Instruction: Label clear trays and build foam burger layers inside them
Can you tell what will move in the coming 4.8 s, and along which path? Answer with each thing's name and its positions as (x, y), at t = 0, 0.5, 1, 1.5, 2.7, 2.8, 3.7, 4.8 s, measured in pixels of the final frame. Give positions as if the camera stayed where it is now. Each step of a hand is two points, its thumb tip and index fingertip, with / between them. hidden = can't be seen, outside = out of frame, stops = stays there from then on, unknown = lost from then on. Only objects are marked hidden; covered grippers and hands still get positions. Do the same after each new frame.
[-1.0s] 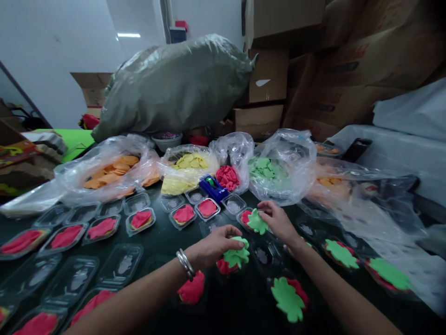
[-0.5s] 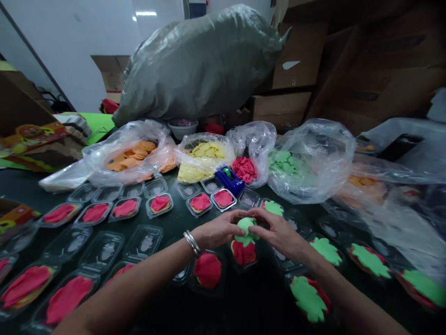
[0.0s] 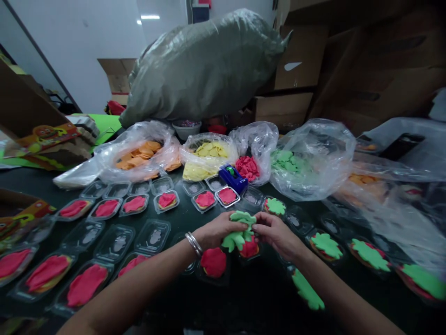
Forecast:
green foam lettuce leaf: (242, 221) (251, 219) (246, 244) stops
green foam lettuce leaf: hidden hidden hidden hidden (234, 214) (233, 208) hidden (230, 196)
green foam lettuce leaf: (233, 240) (223, 244) (215, 238) (221, 235) (215, 229) (213, 224) (201, 194) (205, 202)
left hand: (252, 229)/(249, 224) (239, 231)/(233, 226) (227, 229)/(225, 222) (241, 219)/(240, 214) (229, 216)/(232, 214) (228, 211)/(230, 208) (208, 178)/(205, 181) (201, 201)/(204, 196)
right hand: (251, 226)/(252, 225) (257, 216)/(257, 219) (251, 241)/(250, 240) (233, 227)/(230, 223) (232, 211)/(233, 198) (231, 202)/(233, 194) (212, 191)/(211, 187) (210, 201)/(208, 200)

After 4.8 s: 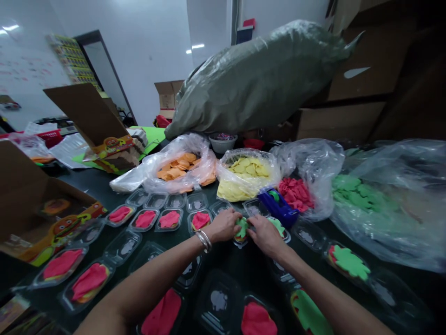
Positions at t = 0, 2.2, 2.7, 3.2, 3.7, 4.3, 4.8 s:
bunch of green foam lettuce leaves: hidden hidden (284, 246) (232, 308) outside outside (182, 304)
green foam lettuce leaf: hidden hidden hidden (258, 280) (268, 321) (275, 323) (280, 325)
left hand: (239, 228)/(242, 221) (382, 183)/(380, 178) (299, 235)/(294, 225) (239, 288)/(239, 266) (202, 318)/(207, 291) (180, 330)/(187, 297) (184, 284)/(188, 263)
right hand: (249, 229)/(247, 227) outside/(441, 291) (303, 247)/(306, 243) (251, 297)/(252, 278) outside/(256, 318) outside/(230, 314) (212, 281)/(214, 276)

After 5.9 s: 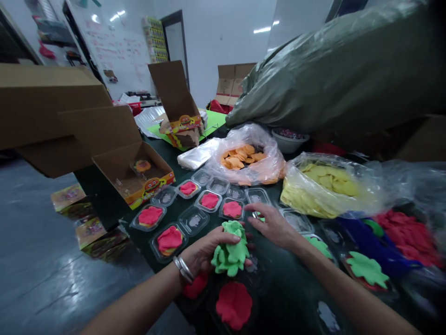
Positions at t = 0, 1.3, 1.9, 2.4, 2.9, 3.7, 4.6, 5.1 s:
bunch of green foam lettuce leaves: (231, 249) (228, 316) (200, 293) (197, 301) outside (155, 320) (192, 227) (190, 229)
green foam lettuce leaf: (259, 217) (268, 220) stops
green foam lettuce leaf: hidden (248, 261) (244, 294) (238, 303) (242, 296) stops
green foam lettuce leaf: hidden hidden hidden (210, 272) (208, 293) hidden (194, 277) (194, 277)
left hand: (241, 240)/(247, 227) (251, 304)/(258, 289) (209, 261)/(215, 266) (207, 275)/(213, 273) (202, 316)/(214, 295) (169, 295)/(179, 278) (195, 205)/(197, 201) (193, 218)/(195, 203)
right hand: (250, 218)/(242, 211) (259, 279)/(253, 278) (240, 299)/(240, 291) (242, 303)/(232, 297) (217, 290)/(219, 277) (177, 301)/(163, 295) (218, 210)/(214, 204) (204, 230)/(191, 224)

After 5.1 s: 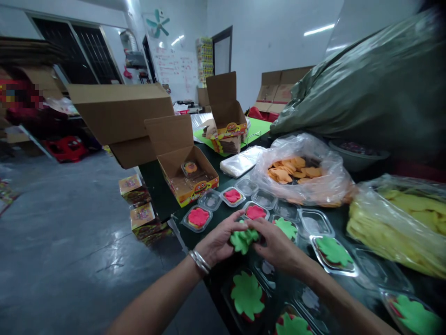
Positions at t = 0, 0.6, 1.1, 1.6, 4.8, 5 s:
green foam lettuce leaf: hidden (214, 233) (219, 238) (218, 249) (214, 248) (214, 248)
green foam lettuce leaf: hidden hidden hidden hidden outside (293, 233)
green foam lettuce leaf: hidden hidden hidden hidden (431, 293) (276, 231)
left hand: (250, 229)/(249, 212) (218, 230)/(221, 208) (219, 235)/(223, 213) (210, 253)/(213, 257) outside/(419, 284) (287, 235)/(275, 222)
right hand: (258, 245)/(244, 234) (267, 224)/(258, 219) (221, 235)/(224, 228) (235, 249)/(233, 249) (406, 284)/(391, 275) (293, 222)/(295, 223)

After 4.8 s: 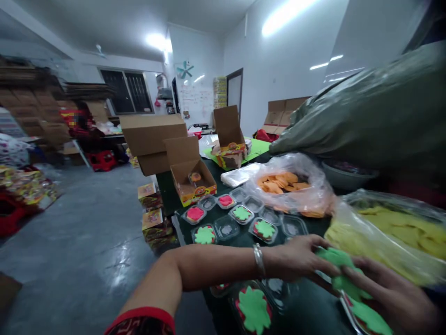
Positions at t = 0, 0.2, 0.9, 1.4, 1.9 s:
green foam lettuce leaf: (348, 279) (251, 217) (220, 199) (213, 197) (213, 197)
green foam lettuce leaf: (336, 260) (244, 219) (192, 210) (191, 209) (190, 207)
left hand: (342, 279)/(333, 256) (247, 219)/(245, 213) (192, 211)/(197, 206) (191, 211)/(192, 207) (188, 204)/(187, 203)
right hand: (319, 253)/(321, 254) (254, 212)/(260, 216) (225, 200)/(223, 200) (192, 209)/(192, 211) (190, 211)/(193, 212)

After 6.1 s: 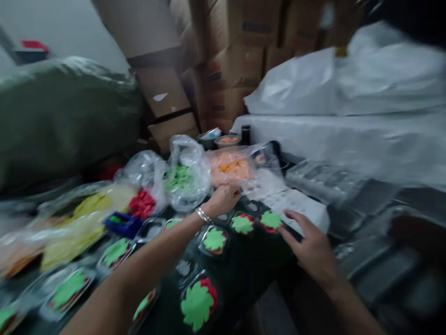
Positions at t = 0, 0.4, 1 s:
left hand: (238, 196)/(241, 200) (133, 288)/(130, 294) outside

